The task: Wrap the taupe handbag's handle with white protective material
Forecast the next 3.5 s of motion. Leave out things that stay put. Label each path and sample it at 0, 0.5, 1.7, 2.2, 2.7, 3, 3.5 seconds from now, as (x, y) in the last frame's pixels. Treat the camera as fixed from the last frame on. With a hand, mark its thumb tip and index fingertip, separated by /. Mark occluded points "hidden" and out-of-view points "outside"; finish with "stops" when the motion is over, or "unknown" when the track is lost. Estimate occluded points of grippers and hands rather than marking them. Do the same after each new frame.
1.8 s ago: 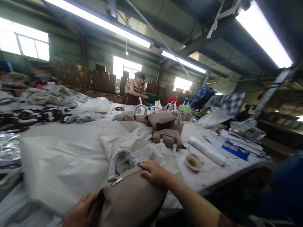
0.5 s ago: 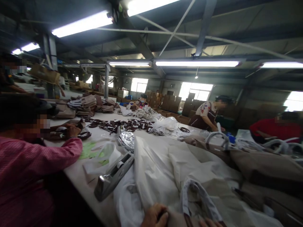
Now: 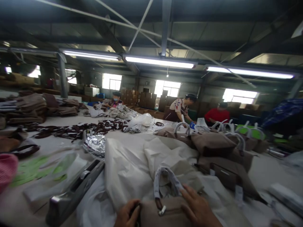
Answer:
taupe handbag with white-wrapped handles: (163, 213) outside outside outside outside outside outside
white protective strip: hidden hidden hidden (106, 193) (174, 220) (178, 226) (176, 204)
left hand: (139, 204)/(141, 203) (140, 205)/(143, 202) (103, 187)/(104, 197) (104, 195)/(98, 205) outside outside (179, 208)/(170, 203)
right hand: (180, 205)/(178, 191) (179, 201)/(180, 181) outside/(162, 207) outside/(162, 208) unknown

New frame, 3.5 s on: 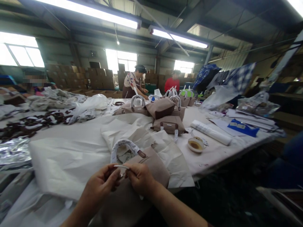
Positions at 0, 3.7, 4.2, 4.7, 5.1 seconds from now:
taupe handbag with white-wrapped handles: (135, 186) (133, 165) (117, 164) (106, 172) (118, 170)
white protective strip: (122, 167) hidden hidden (130, 154) (134, 155)
left hand: (121, 170)/(120, 168) (116, 145)/(116, 146) (124, 147)/(115, 154) (118, 108)/(116, 123) (135, 134)/(132, 141)

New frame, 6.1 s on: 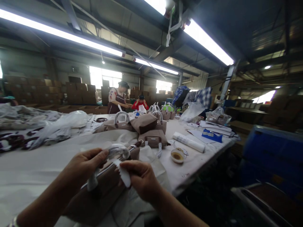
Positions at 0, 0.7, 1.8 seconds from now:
white protective strip: (124, 174) (113, 172) (114, 157)
right hand: (122, 176)/(117, 167) (122, 171)/(114, 160) (107, 161)/(107, 147)

